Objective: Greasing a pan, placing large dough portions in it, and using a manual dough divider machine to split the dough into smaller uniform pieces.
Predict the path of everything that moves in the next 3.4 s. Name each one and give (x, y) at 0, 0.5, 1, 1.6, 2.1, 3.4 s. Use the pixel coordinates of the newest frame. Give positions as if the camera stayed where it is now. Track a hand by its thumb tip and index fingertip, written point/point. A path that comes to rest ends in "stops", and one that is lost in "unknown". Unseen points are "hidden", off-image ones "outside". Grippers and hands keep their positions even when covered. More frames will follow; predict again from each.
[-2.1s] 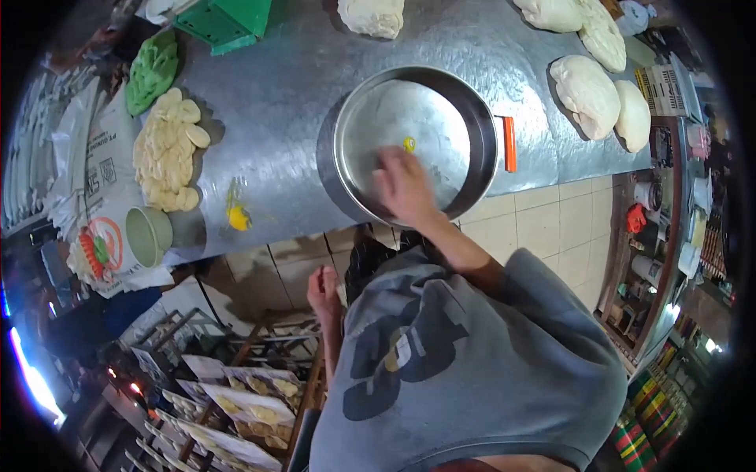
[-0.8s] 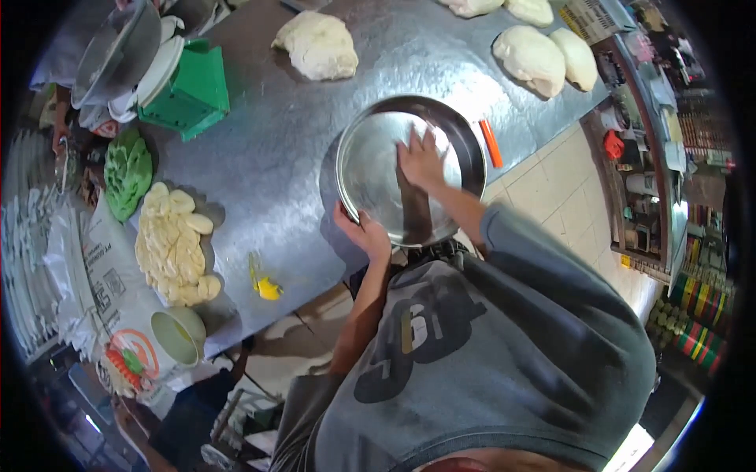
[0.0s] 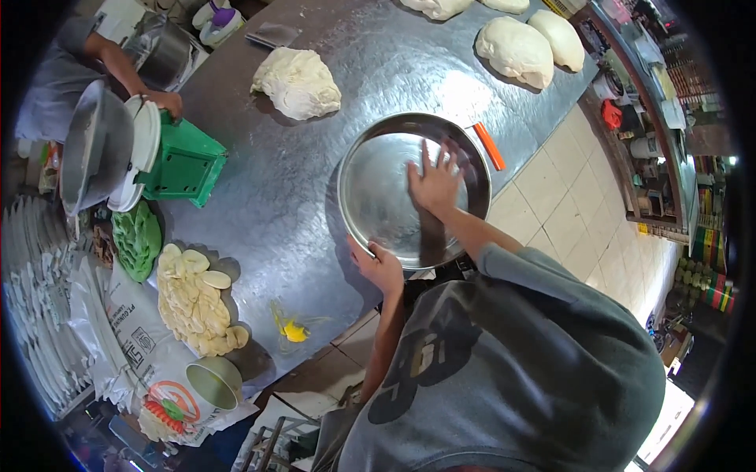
round metal pan with orange handle: (415, 191) (395, 201) (439, 151) (424, 155) (434, 142) (434, 142)
large rounded dough portion: (516, 52) (516, 52) (516, 52) (514, 52) (505, 67) (438, 155)
left hand: (371, 245)/(349, 237) (356, 256)/(344, 253) (432, 208)/(417, 208) (428, 161)/(409, 169) (485, 31)/(474, 35) (442, 117)/(423, 101)
right hand: (408, 167)/(426, 141) (452, 253)/(446, 258) (399, 136)/(378, 180) (517, 33)/(508, 24) (547, 63)/(536, 66) (425, 159)/(407, 164)

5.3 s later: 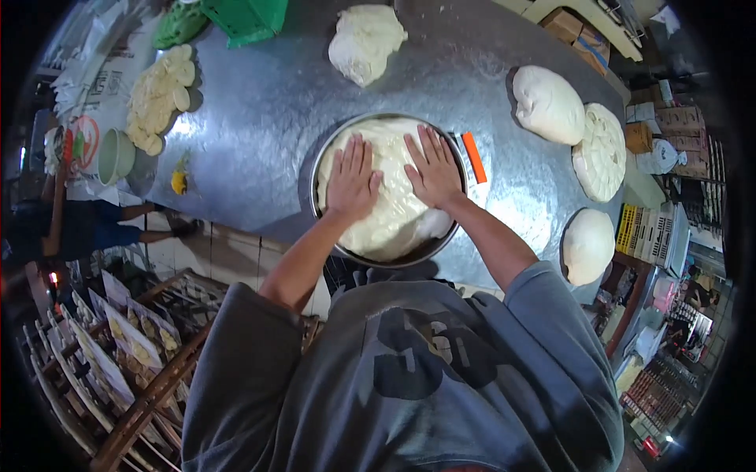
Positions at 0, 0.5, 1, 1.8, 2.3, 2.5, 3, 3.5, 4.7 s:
round metal pan with orange handle: (387, 190) (385, 186) (456, 223) (451, 379) (412, 409) (398, 397) (361, 399) (351, 430) (351, 430)
large rounded dough portion: (385, 190) (381, 185) (450, 218) (449, 371) (411, 401) (398, 381) (369, 390) hidden hidden
left hand: (377, 171)/(367, 140) (309, 166)/(305, 157) (390, 247)/(369, 254) (443, 404)/(441, 394) (407, 423)/(409, 415) (390, 404)/(386, 398) (406, 428)/(407, 427) (384, 454)/(385, 451) outside
right hand: (409, 164)/(409, 134) (409, 137)/(395, 127) (500, 146)/(499, 157) (454, 324)/(457, 318) (406, 371)/(411, 372) (423, 354)/(424, 355) (389, 390)/(385, 390) unknown

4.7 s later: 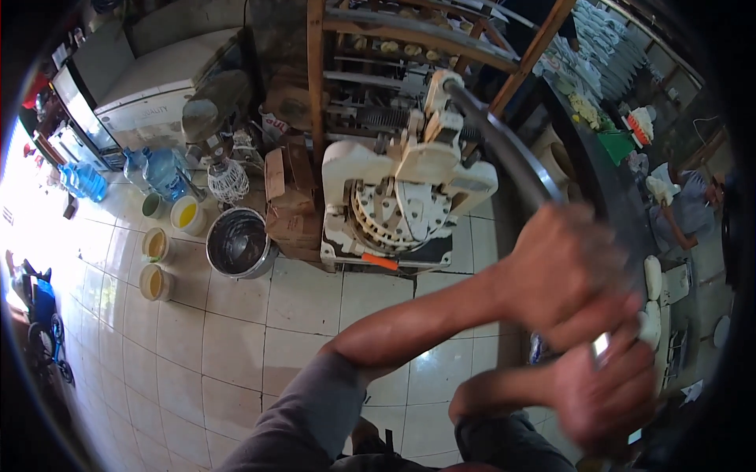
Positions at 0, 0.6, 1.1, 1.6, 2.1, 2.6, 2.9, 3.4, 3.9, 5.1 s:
long steel lever of the dough divider: (520, 165) (525, 139) (522, 179) (460, 201) (399, 220) (388, 189) (390, 192) (432, 216) (504, 181) (460, 28)
left hand: (622, 306)/(585, 289) (467, 216)/(466, 198) (463, 178)/(478, 177) (484, 246)/(473, 249) (418, 293)/(411, 304) (404, 267)/(396, 278) (387, 272)/(382, 273) (447, 339)/(442, 346) (520, 232)/(518, 183) (353, 218)/(349, 226)
right hand: (628, 449)/(606, 415) (656, 328)/(624, 312) (596, 367)/(576, 348) (468, 331)/(485, 304) (388, 328)/(406, 314) (376, 294)/(387, 288) (362, 286)/(372, 279) (403, 374)/(411, 369) (473, 260)/(531, 234) (386, 277)/(385, 283)

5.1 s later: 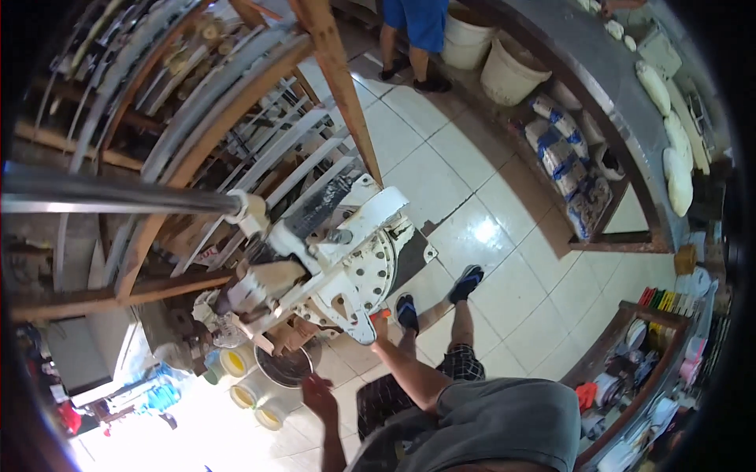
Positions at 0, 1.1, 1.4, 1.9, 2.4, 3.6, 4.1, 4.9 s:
round metal pan with orange handle: hidden (392, 310) (467, 306) (597, 156) outside (620, 73) stops
large rounded dough portion: hidden (389, 311) (461, 308) (575, 162) hidden (547, 2) stops
large oblong dough portion: (653, 87) (653, 87) (653, 87) (653, 87) (653, 87) (653, 87) (646, 75) (661, 55)
left hand: (320, 369)/(324, 370) (334, 330)/(349, 320) (418, 313)/(428, 301) (540, 116)/(549, 126) outside (590, 47)/(582, 39) (623, 53)/(613, 52) (629, 41)/(634, 43)
right hand: (388, 304)/(391, 302) (437, 276)/(441, 277) (512, 284)/(513, 290) (637, 186)/(634, 195) outside (650, 127)/(643, 126) (653, 101)/(645, 102) (659, 83)/(657, 72)

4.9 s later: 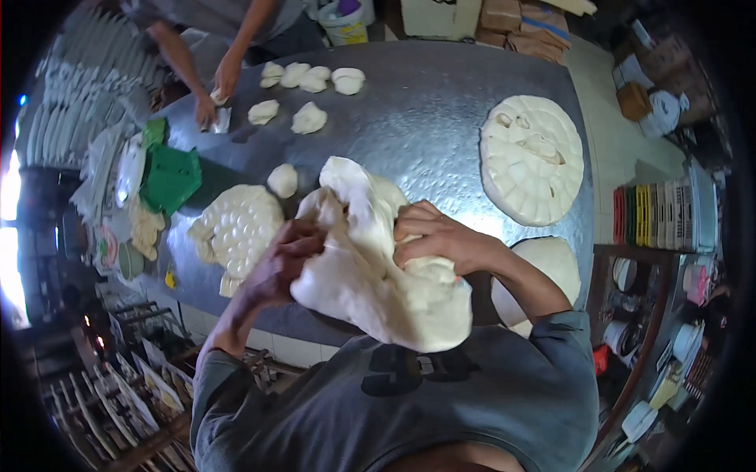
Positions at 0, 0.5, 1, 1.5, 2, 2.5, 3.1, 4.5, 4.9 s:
round metal pan with orange handle: (366, 287) (366, 287) (366, 287) (366, 287) (366, 287) (366, 287) (375, 290) (384, 442) (368, 440)
large oblong dough portion: (376, 260) (353, 290) (367, 292) (371, 288) (374, 289) (369, 298) (376, 287) (386, 434) (376, 437)
left hand: (318, 283)/(327, 259) (336, 227)/(333, 215) (382, 272)/(382, 249) (389, 313)/(393, 299) (386, 322)/(389, 308) (365, 266)/(359, 241) (324, 260)/(324, 249) (384, 446)/(383, 442) (418, 464)/(423, 455)
right hand: (425, 276)/(408, 262) (355, 237)/(362, 233) (366, 275)/(365, 264) (354, 312)/(352, 298) (365, 325)/(363, 311) (394, 270)/(402, 265) (435, 222)/(421, 217) (398, 405)/(405, 405) (394, 430)/(396, 430)

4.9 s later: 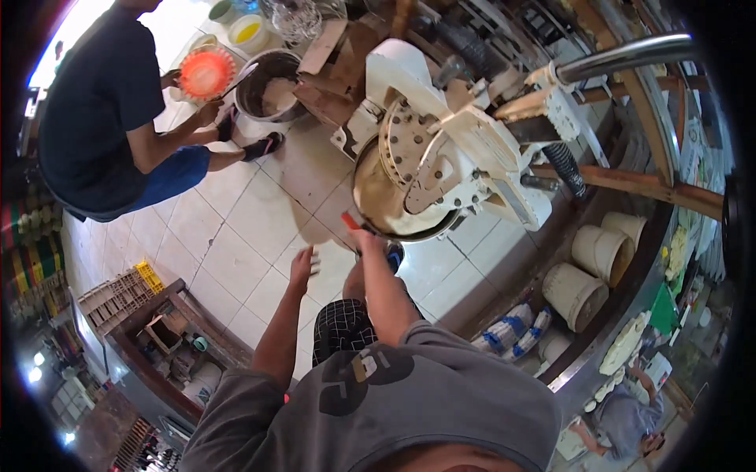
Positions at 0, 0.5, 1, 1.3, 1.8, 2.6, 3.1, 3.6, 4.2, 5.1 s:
round metal pan with orange handle: (402, 195) (398, 155) (398, 155) (398, 155) (401, 163) (413, 161) (417, 167) stops
large oblong dough portion: (387, 198) hidden hidden hidden (397, 182) hidden hidden hidden hidden hidden
long steel lever of the dough divider: (626, 55) (626, 55) (626, 55) (626, 55) (626, 55) (626, 55) (626, 55) (716, 172) (611, 286) (556, 386)
left hand: (310, 247)/(313, 249) (295, 296)/(297, 298) (291, 228)/(293, 223) (275, 235)/(272, 239) (355, 204)/(362, 184) (285, 241)/(288, 232) (223, 261)/(221, 259) (223, 239)/(226, 227) outside (395, 389)/(427, 380)
right hand: (392, 239)/(376, 227) (588, 226)/(573, 230) unknown

